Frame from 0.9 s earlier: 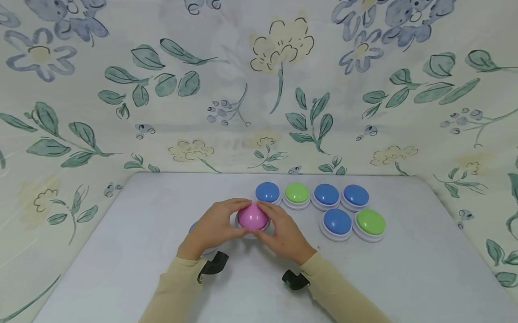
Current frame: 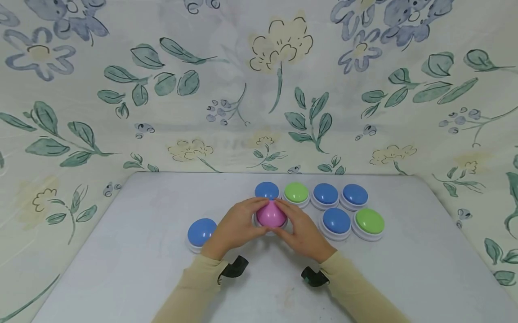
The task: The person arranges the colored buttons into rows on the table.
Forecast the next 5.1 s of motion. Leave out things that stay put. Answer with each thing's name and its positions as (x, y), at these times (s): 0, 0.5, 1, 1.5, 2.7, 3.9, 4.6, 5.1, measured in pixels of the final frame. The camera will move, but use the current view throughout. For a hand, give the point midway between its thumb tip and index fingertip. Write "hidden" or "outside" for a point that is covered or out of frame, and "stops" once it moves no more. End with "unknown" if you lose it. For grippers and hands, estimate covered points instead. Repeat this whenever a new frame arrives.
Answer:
pink button with white base: (271, 216) (282, 217) (291, 218) (296, 221) (302, 222) stops
left hand: (257, 213) (267, 214) (277, 214) (283, 216) (288, 217) (241, 213) (207, 218) (191, 224)
right hand: (260, 213) (270, 213) (279, 214) (285, 216) (291, 218) (261, 217) (228, 221) (207, 226)

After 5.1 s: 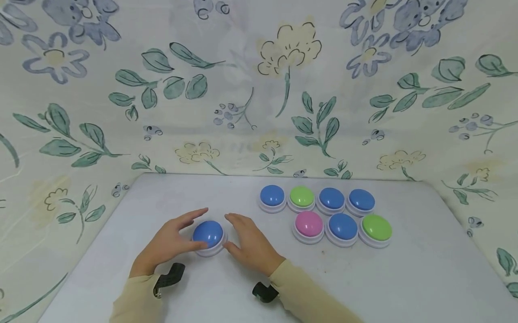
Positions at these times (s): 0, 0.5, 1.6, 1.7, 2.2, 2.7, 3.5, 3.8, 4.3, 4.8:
blue button with white base: (209, 237) (208, 237) (209, 237) (208, 237) (211, 234) (216, 229) (231, 225) (239, 226) (254, 223) (264, 223)
left hand: (197, 226) (195, 231) (198, 232) (198, 231) (200, 227) (205, 224) (218, 221) (226, 221) (241, 219) (251, 218)
right hand: (213, 228) (201, 233) (200, 231) (200, 231) (203, 228) (208, 224) (223, 221) (230, 222) (244, 220) (254, 219)

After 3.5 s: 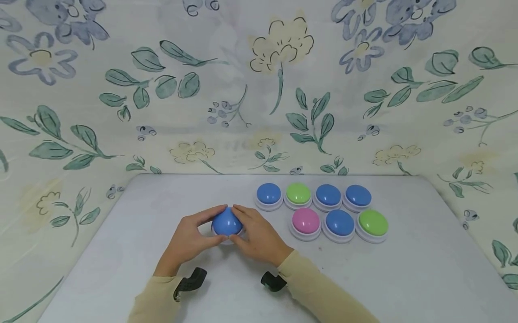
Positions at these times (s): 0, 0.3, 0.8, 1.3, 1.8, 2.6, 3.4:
blue button with white base: (227, 224) (235, 225) (250, 222) (260, 221) (267, 222) stops
left hand: (214, 220) (222, 221) (237, 218) (247, 217) (253, 217) stops
right hand: (219, 220) (226, 221) (240, 219) (250, 218) (257, 217) stops

